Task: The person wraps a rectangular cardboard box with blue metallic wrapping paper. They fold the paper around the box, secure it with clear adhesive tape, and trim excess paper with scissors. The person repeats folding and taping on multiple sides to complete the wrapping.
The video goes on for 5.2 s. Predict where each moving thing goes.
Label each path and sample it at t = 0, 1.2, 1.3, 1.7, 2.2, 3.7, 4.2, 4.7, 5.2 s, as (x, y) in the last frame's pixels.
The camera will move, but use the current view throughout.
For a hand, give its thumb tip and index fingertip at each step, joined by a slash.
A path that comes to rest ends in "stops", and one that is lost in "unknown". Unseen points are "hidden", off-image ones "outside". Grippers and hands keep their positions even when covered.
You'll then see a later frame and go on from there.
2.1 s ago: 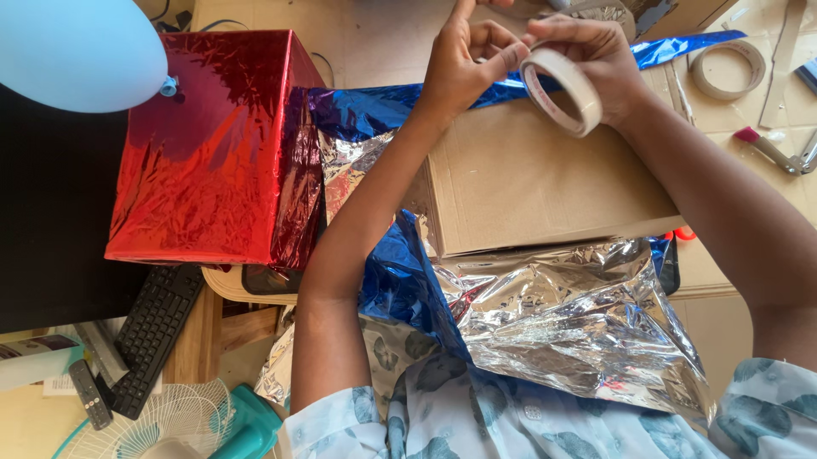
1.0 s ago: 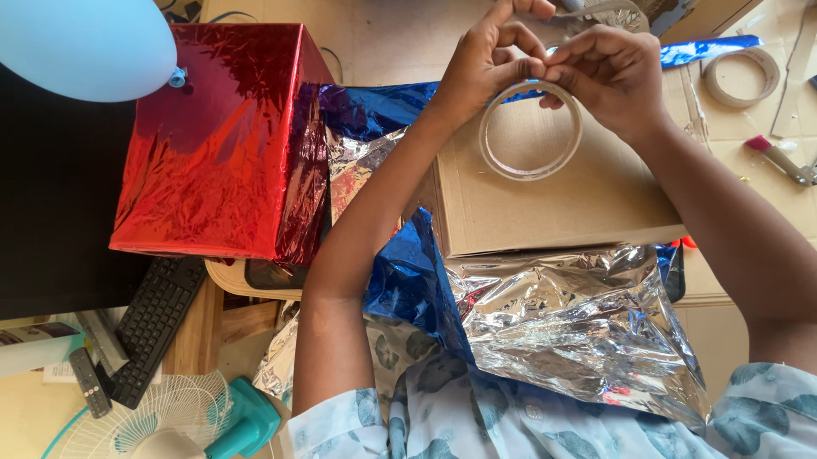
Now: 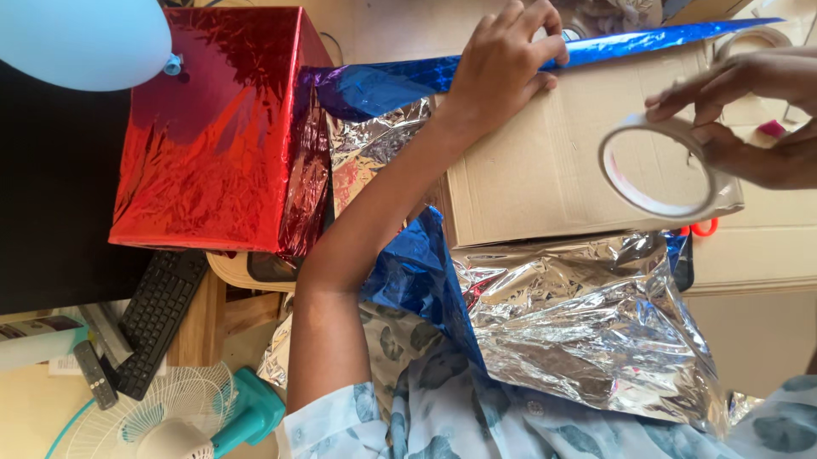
clear tape roll: (659, 167) (647, 104) (639, 100) (648, 79) (619, 33) hidden (602, 66) (609, 68) (615, 72)
left hand: (551, 85)/(554, 62) (603, 147)/(563, 67) (585, 137)/(569, 67) (564, 126)/(553, 62) (564, 115)/(552, 76) (577, 127)/(543, 53) (574, 123)/(542, 55) stops
right hand: (690, 138)/(689, 121) (633, 36)/(621, 40) (642, 112)/(633, 60) (667, 45)/(662, 18) outside/(639, 12) unknown

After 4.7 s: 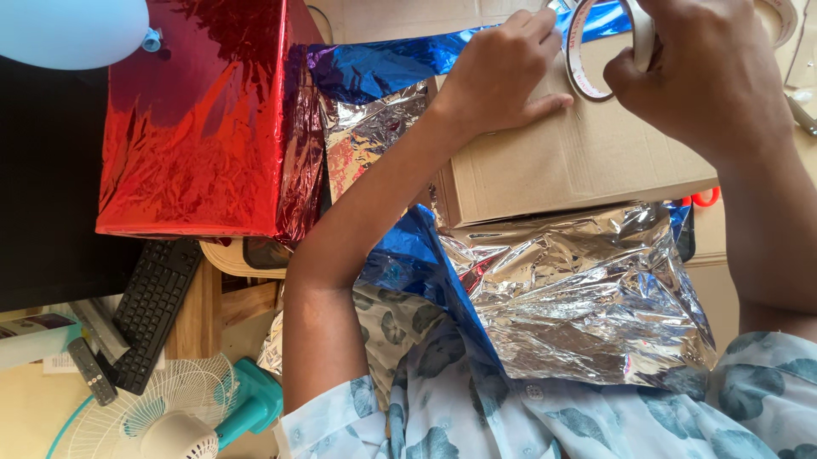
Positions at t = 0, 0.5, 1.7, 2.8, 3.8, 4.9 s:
clear tape roll: (608, 48) (614, 52) (629, 63) (619, 59) (606, 81) (545, 113)
orange-handled scissors: (701, 198) (701, 198) (701, 198) (701, 198) (713, 206) (701, 94)
blue metallic wrapping paper: (534, 277) (536, 279) (539, 281) (541, 280) (593, 272) (593, 272)
left hand: (568, 107)/(545, 39) (570, 104)/(562, 41) (572, 117)/(570, 39) (550, 48)/outside (648, 92)/(613, 26) (531, 124)/(517, 64)
right hand: (629, 50)/(622, 2) (617, 76)/outside (612, 92)/outside (606, 98)/(647, 6) (694, 201)/(725, 208) (706, 103)/(724, 115)

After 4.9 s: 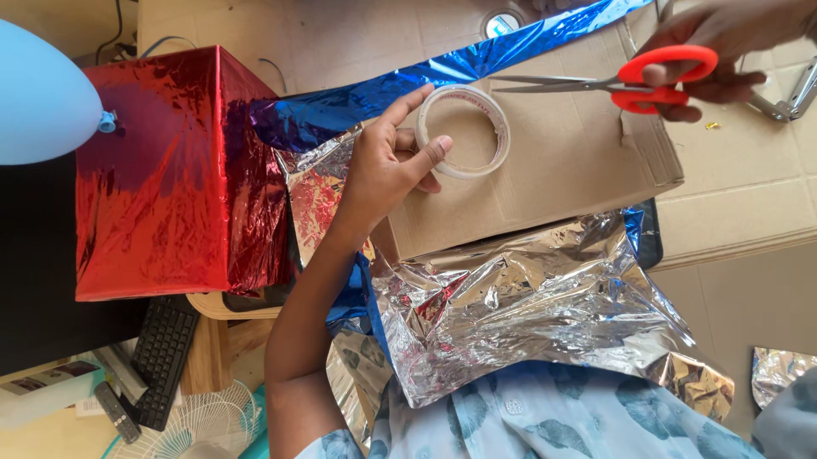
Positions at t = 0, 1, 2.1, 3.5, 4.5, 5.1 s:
clear tape roll: (462, 131) (457, 137) (365, 199) (440, 136) (460, 151) (441, 140)
orange-handled scissors: (625, 84) (616, 47) (541, 29) (536, 112) stops
left hand: (448, 146)/(429, 88) (443, 154)/(424, 96) (349, 205)/(351, 140) (440, 187)/(426, 138) (460, 207)/(464, 162) (467, 186)/(452, 145)
right hand: (630, 94)/(654, 101) (603, 94)/(624, 81) (534, 38)/(524, 17) (514, 94)/(500, 78) (492, 88)/(487, 89) (508, 37)/(503, 44)

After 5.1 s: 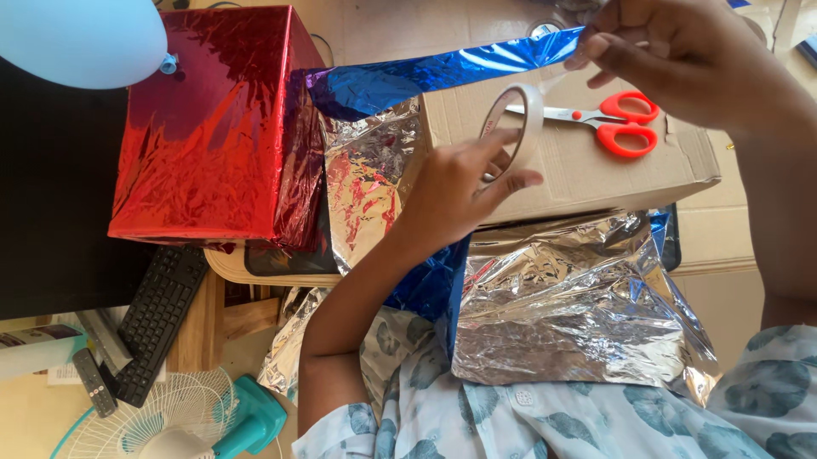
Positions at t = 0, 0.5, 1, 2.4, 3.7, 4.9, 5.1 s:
clear tape roll: (512, 134) (511, 107) (569, 81) (522, 109) (809, 89) (768, 135) (768, 135)
left hand: (535, 180)/(519, 141) (559, 67)/outside (549, 90)/outside (556, 43)/outside (603, 89)/(608, 42) (427, 356)/(459, 340) (434, 332)/(446, 322)
right hand: (601, 44)/(590, 51) (588, 19)/(565, 30) (594, 19)/(583, 13) unknown

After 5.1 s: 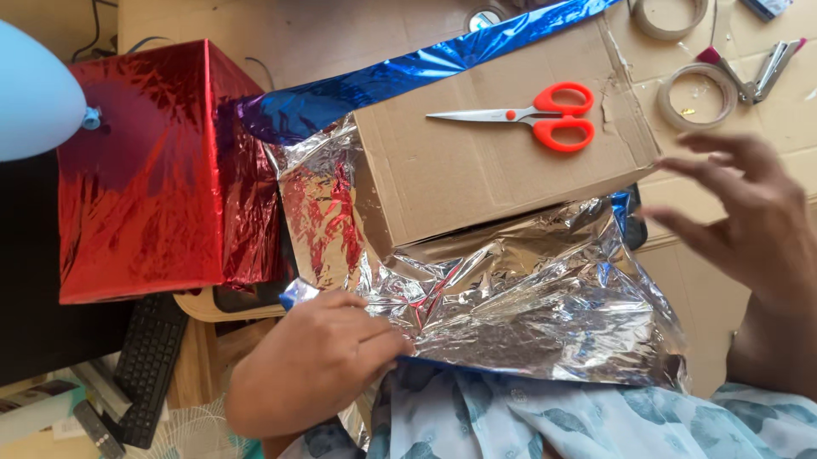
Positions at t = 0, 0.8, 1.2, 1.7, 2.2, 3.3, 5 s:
orange-handled scissors: (532, 116) (793, 118) (769, 171) hidden hidden hidden hidden
blue metallic wrapping paper: (492, 293) (467, 252) (511, 150) (474, 151) (458, 145) (465, 141) (481, 135)
left hand: (385, 364)/(396, 351) (361, 214)/(352, 192) (306, 83)/(301, 76) (317, 95)/(308, 70) (292, 109)/(287, 80) (469, 46)/(466, 10) (461, 37)/(451, 18)
right hand: (639, 220)/(660, 153) (768, 164)/(810, 149) (746, 196)/(780, 197) (653, 81)/(694, 27) (605, 44)/(609, 17) (590, 14)/(595, 1) (695, 20)/(696, 15)

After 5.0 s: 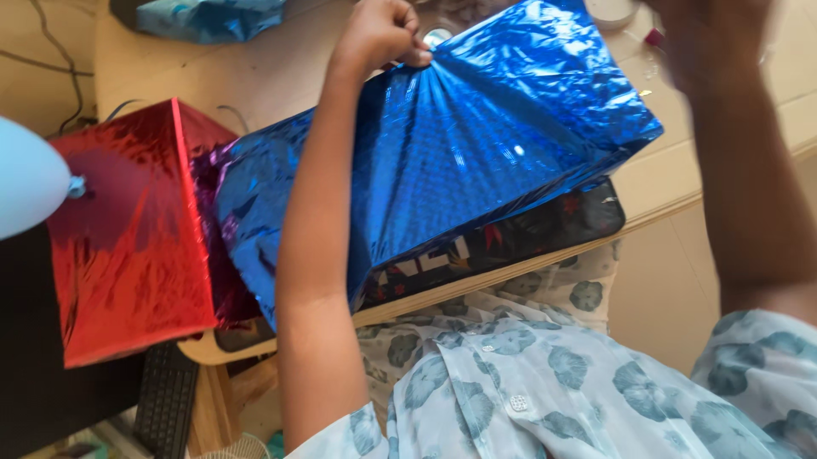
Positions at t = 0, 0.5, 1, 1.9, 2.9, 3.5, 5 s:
clear tape roll: hidden hidden (397, 4) outside outside outside outside
blue metallic wrapping paper: (453, 147) (423, 158) (412, 162) stops
left hand: (421, 55)/(407, 39) (423, 52)/(398, 37) outside/(340, 4) outside outside outside outside
right hand: (639, 11)/(640, 6) outside outside outside outside/(422, 11) outside/(427, 6) outside

